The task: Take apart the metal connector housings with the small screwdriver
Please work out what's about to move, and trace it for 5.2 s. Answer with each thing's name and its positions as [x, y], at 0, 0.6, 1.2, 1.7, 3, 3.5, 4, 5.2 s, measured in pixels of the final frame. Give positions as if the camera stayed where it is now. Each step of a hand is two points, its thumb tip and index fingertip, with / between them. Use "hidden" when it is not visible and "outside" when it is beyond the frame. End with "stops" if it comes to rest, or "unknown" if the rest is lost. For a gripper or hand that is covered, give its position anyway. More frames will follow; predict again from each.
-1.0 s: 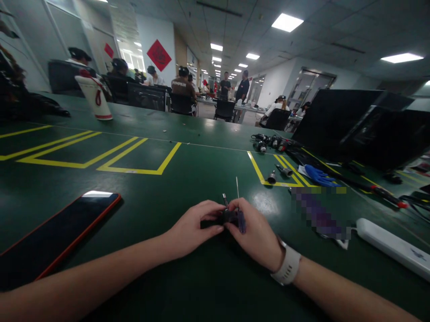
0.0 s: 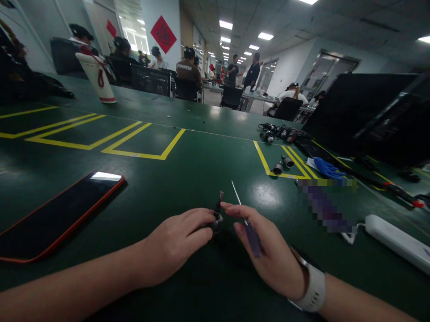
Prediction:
small purple-handled screwdriver: [249, 228] [257, 224] [257, 232] [255, 232] [241, 270] [240, 277] [255, 244] [242, 270]
metal connector housing: [217, 216] [207, 205] [212, 216] [203, 197] [208, 215] [207, 219] [203, 214] [208, 215]
left hand: [203, 238]/[215, 238] [204, 206]/[205, 193] [203, 226]/[221, 221] [201, 200]/[203, 184] [209, 218]/[214, 203] [206, 219]/[217, 210] [205, 213]/[212, 203] [212, 219]/[215, 203]
right hand: [239, 230]/[227, 214] [236, 221]/[233, 236] [237, 230]/[235, 246] [236, 228]/[236, 247] [224, 261]/[214, 254] [221, 265]/[212, 258] [238, 240]/[234, 258] [225, 258]/[216, 257]

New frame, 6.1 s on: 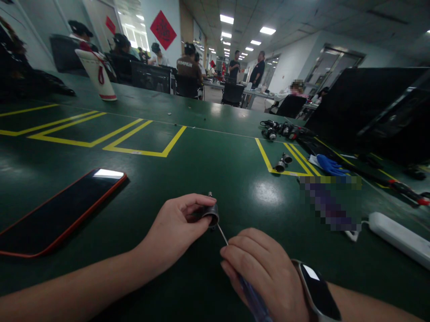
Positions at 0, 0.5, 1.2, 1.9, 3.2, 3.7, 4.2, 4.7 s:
small purple-handled screwdriver: [245, 283] [261, 242] [255, 229] [249, 253] [236, 279] [232, 248] [242, 164] [224, 170]
metal connector housing: [211, 216] [206, 209] [206, 205] [209, 208] [203, 199] [198, 172] [205, 157] [205, 159]
left hand: [215, 219]/[219, 204] [210, 210]/[212, 197] [208, 208]/[210, 194] [211, 210]/[215, 194] [204, 199]/[209, 191] [202, 181]/[202, 162] [213, 166]/[213, 154] [213, 167]/[213, 155]
right hand: [227, 261]/[219, 261] [240, 238]/[234, 250] [235, 226]/[236, 246] [233, 251]/[222, 245] [221, 277]/[209, 269] [221, 253]/[210, 248] [234, 160]/[231, 161] [216, 168]/[217, 170]

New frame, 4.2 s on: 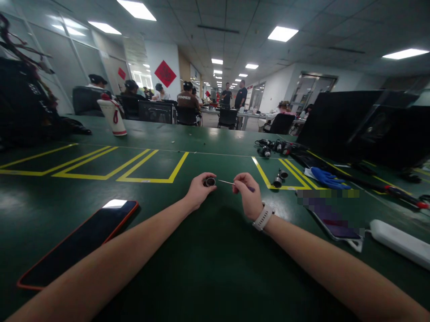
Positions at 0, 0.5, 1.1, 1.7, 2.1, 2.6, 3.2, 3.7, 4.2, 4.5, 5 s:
small purple-handled screwdriver: [242, 185] [227, 191] [225, 189] [227, 190] [226, 187] stops
right hand: [235, 182]/[232, 183] [220, 190]/[221, 192] [219, 188]/[219, 190] [221, 188]/[220, 192] [223, 184]/[224, 187] stops

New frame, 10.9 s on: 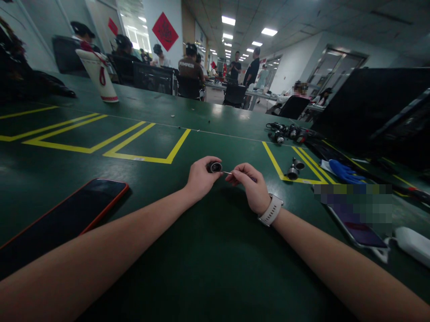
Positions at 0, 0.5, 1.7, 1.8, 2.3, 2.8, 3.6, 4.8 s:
metal connector housing: [215, 167] [214, 166] [218, 170] [218, 170] [219, 171] [220, 171] [219, 168] [228, 173]
left hand: [222, 174]/[221, 162] [222, 173]/[221, 162] [223, 178]/[225, 167] [223, 178]/[225, 166] [223, 178]/[226, 167] [222, 178]/[225, 167] [227, 174]/[225, 164] [225, 182]/[234, 167]
right hand: [233, 171]/[233, 176] [235, 171]/[235, 176] [239, 173]/[237, 179] [239, 172]/[238, 178] [238, 175]/[237, 181] [237, 176]/[235, 182] [238, 172]/[237, 178] [226, 180]/[235, 175]

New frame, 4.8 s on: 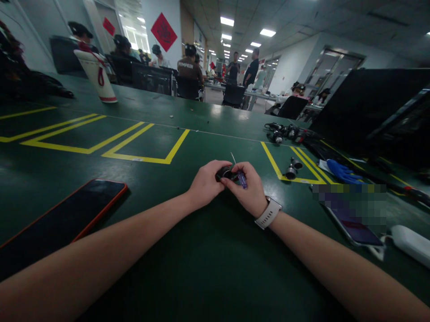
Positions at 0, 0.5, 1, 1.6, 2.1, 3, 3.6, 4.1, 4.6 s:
small purple-handled screwdriver: [241, 175] [250, 167] [280, 157] [280, 161] [286, 167] [283, 196] [240, 217] [253, 244] [263, 235]
metal connector housing: [226, 173] [243, 168] hidden hidden [285, 166] stops
metal connector housing: [291, 173] [291, 173] hidden hidden hidden [276, 204] [231, 219] [238, 231] [236, 221]
left hand: [224, 182]/[232, 166] [232, 186]/[236, 165] [232, 185]/[236, 172] [232, 186]/[234, 178] [231, 182]/[235, 176] [233, 205]/[239, 198] [224, 225]/[235, 220] [225, 236]/[231, 239] [221, 239]/[239, 237]
right hand: [225, 179]/[233, 174] [240, 171]/[243, 166] [279, 161]/[278, 158] [277, 165]/[281, 161] [281, 166]/[285, 163] [276, 201]/[274, 196] [232, 223]/[230, 220] [244, 251]/[240, 247] [254, 234]/[246, 230]

